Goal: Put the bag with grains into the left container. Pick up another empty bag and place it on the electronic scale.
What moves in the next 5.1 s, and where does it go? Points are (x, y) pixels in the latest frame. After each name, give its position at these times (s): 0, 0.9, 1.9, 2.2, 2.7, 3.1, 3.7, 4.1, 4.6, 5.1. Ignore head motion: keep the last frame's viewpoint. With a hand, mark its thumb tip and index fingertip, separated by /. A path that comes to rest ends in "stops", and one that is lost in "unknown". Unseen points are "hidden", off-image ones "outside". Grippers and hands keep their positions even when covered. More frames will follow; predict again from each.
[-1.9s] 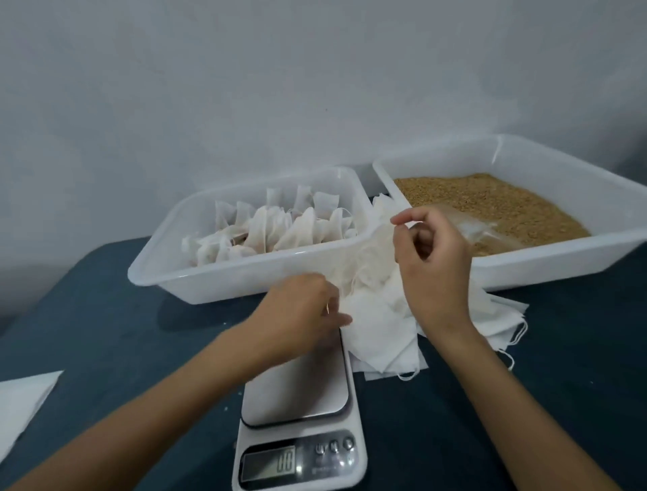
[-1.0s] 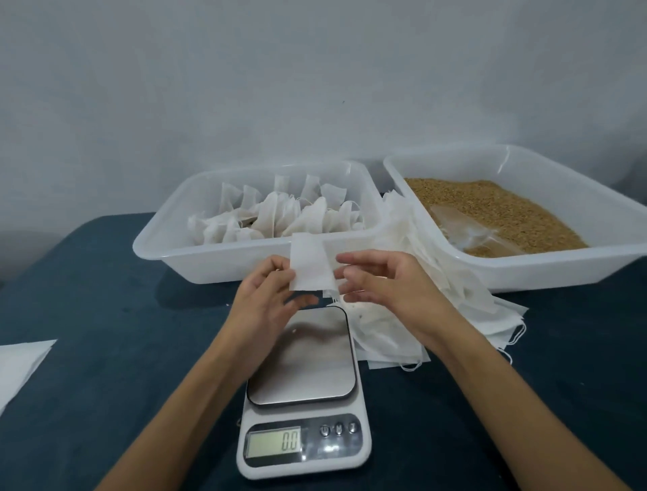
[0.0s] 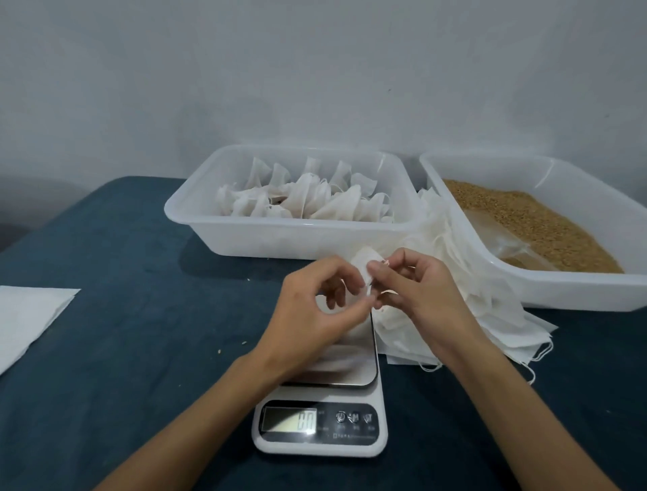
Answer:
white drawstring filter bag: (362, 267) (353, 279) (363, 253) (366, 256) (363, 253) (355, 259) (361, 262) (361, 288) (356, 299) (351, 289)
left hand: (367, 300)/(359, 294) (357, 281)/(353, 292) (333, 276)/(338, 273) (329, 276)/(336, 279) (329, 260)/(324, 273) (326, 258)/(325, 274) (327, 255)/(336, 247) (377, 316)/(365, 246) (373, 302)/(379, 273) (365, 308)/(356, 265)
right hand: (368, 266)/(381, 277) (349, 283)/(350, 280) (392, 243)/(373, 238) (383, 252)/(383, 252) (387, 250)/(388, 255) (388, 252)/(387, 251) (392, 244)/(385, 263) (369, 239)/(363, 280) (321, 216)/(356, 296) (320, 212)/(346, 288)

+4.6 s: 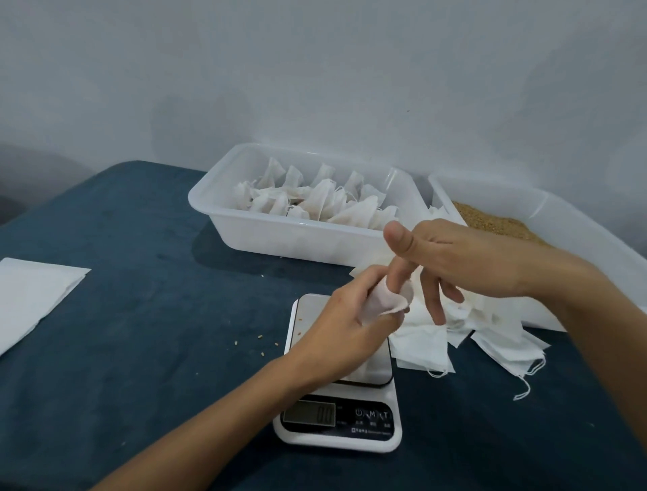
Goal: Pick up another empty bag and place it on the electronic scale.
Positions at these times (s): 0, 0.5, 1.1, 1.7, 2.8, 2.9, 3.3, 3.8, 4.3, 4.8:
white drawstring filter bag: (382, 302) (378, 293) (371, 300) (358, 290) (358, 284) (359, 286) (361, 286) (355, 288) (357, 290) (361, 289)
clear plastic scoop: (514, 260) (514, 260) (514, 260) (514, 260) (502, 235) (495, 238) (496, 243) (502, 235) (505, 231) (434, 273)
left hand: (399, 306)/(404, 280) (390, 311)/(384, 270) (402, 308)/(383, 263) (397, 295)/(377, 272) (395, 294)/(375, 273) (396, 296)/(378, 273) (400, 299)/(382, 274) (398, 303)/(376, 275) (402, 307)/(378, 278) (396, 302)/(378, 268)
right hand: (381, 221)/(387, 299) (381, 217)/(378, 290) (365, 238)/(357, 315) (485, 157)/(483, 190) (527, 249)/(518, 238) (520, 246)/(507, 232) (512, 259)/(515, 258) (546, 245)/(543, 239) (533, 248)/(540, 255) (488, 276)/(475, 262)

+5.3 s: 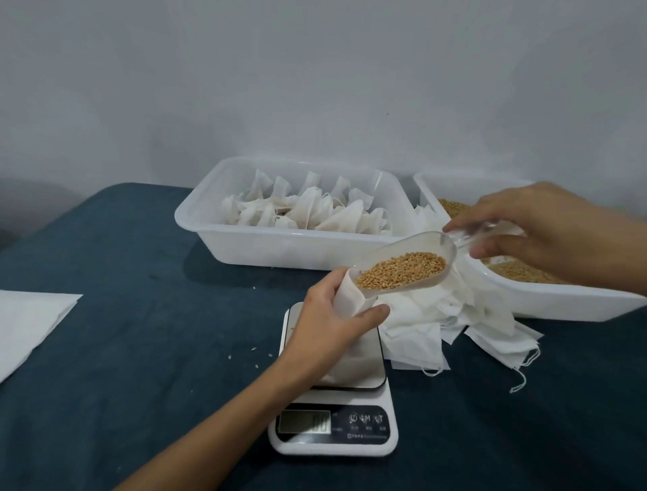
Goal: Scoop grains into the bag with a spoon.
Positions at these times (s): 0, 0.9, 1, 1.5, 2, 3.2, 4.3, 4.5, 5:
white drawstring filter bag: (352, 301) (351, 298) (349, 298) (346, 298) (342, 309) (342, 312) (340, 310) (342, 311) (339, 299)
clear plastic scoop: (412, 262) (406, 256) (404, 256) (397, 255) (399, 252) (396, 252) (429, 227) (489, 204) (497, 256)
left hand: (385, 307)/(377, 283) (385, 308)/(372, 274) (386, 308)/(372, 276) (385, 309)/(370, 271) (383, 296)/(373, 273) (312, 244)/(369, 272) (305, 240)/(363, 272) (342, 253)/(366, 277) (332, 253)/(362, 263)
right hand: (471, 254)/(444, 235) (456, 229)/(427, 208) (454, 227)/(425, 206) (447, 224)/(418, 204) (449, 226)/(420, 206) (449, 221)/(420, 198) (480, 243)/(467, 230) (511, 231)/(507, 226) (524, 271)/(533, 261)

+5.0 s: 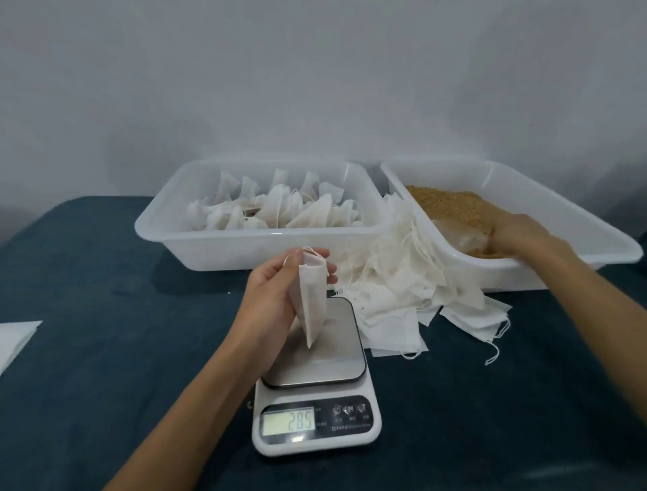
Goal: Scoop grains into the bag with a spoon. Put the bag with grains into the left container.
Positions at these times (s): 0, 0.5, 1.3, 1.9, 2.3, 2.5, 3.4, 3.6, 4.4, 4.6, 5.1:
white drawstring filter bag: (311, 296) (245, 241) (217, 192) (225, 187) stops
white drawstring filter bag: hidden hidden hidden (372, 307) (372, 307) (369, 310) (341, 289) (325, 274) (325, 292) (342, 291) (343, 275)
left hand: (300, 251)/(330, 257) (236, 192)/(251, 206) (203, 180)/(206, 185) (343, 230)/(339, 232) (401, 335)/(397, 322) (366, 327)/(375, 314) (335, 258)/(338, 264) (321, 248)/(327, 254) (305, 261)/(309, 266) (313, 265)/(309, 254) (355, 282)/(341, 291)
right hand: (490, 248)/(497, 238) (396, 213)/(390, 221) (395, 236)/(381, 243) (399, 228)/(393, 234) (427, 211)/(415, 216) (429, 210)/(416, 216) (400, 221)/(384, 210) (356, 262)/(346, 241) (363, 279)/(358, 271) (359, 271)/(367, 274) (354, 271)/(358, 261)

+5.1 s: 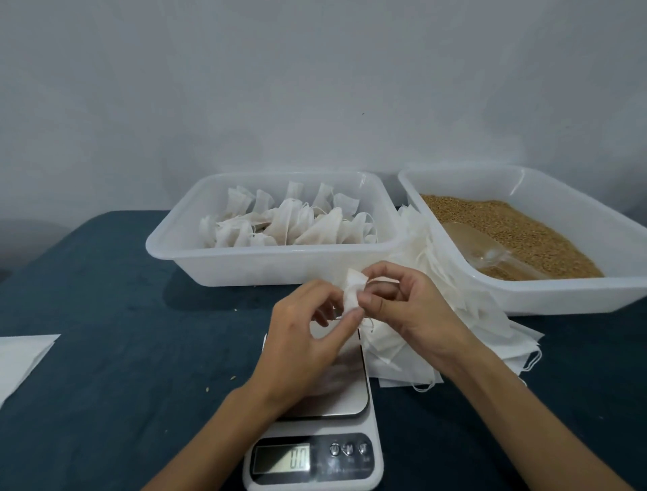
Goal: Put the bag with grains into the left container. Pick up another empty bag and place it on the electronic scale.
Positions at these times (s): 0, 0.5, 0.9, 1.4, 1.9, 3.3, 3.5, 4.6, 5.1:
white drawstring filter bag: (353, 294) (339, 287) (351, 286) (338, 274) (343, 276) (357, 309) (348, 310) (346, 311) (331, 316)
left hand: (359, 306)/(344, 315) (340, 293)/(343, 302) (337, 286)/(328, 263) (309, 276)/(310, 274) (306, 272)/(316, 279) (376, 335)/(367, 284) (374, 332)/(358, 294) (370, 329)/(347, 299) (366, 326)/(343, 297)
right hand: (357, 296)/(362, 284) (351, 287)/(342, 284) (376, 274)/(363, 267) (368, 271)/(365, 279) (366, 272)/(353, 281) (377, 248)/(362, 306) (338, 255)/(329, 322) (412, 192)/(420, 212) (514, 265)/(519, 257)

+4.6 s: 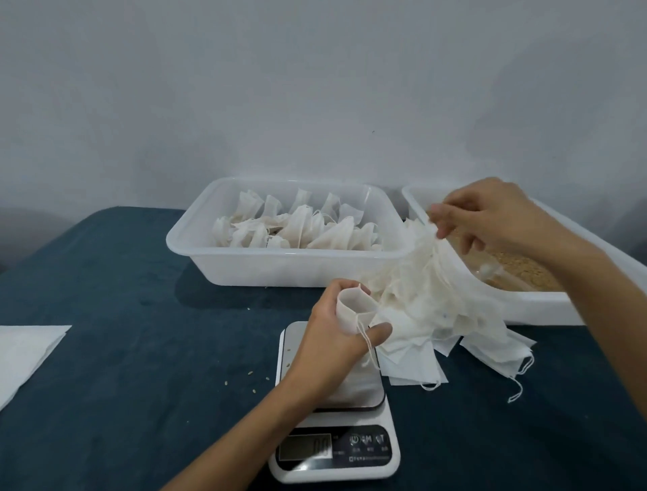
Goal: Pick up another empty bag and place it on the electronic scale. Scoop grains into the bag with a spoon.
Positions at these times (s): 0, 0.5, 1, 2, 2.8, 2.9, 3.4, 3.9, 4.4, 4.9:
white drawstring filter bag: (356, 314) (349, 314) (346, 311) (337, 308) (351, 313) stops
clear plastic scoop: (485, 266) (478, 260) (500, 233) (480, 254) (434, 247) (422, 264) (405, 278) stops
left hand: (388, 329)/(368, 300) (386, 325)/(363, 299) (384, 325)/(361, 300) (372, 323)/(358, 298) (385, 326)/(369, 300) (391, 324)/(368, 299) (384, 320)/(367, 289) (385, 323)/(371, 288) stops
right hand: (429, 206)/(434, 225) (507, 279)/(512, 272) (539, 243)/(532, 240) (508, 264)/(520, 262) (482, 256)/(474, 246) (472, 268)/(461, 251) (464, 268)/(441, 251) (456, 268)/(432, 251) (456, 257)/(432, 239) (456, 260)/(432, 242)

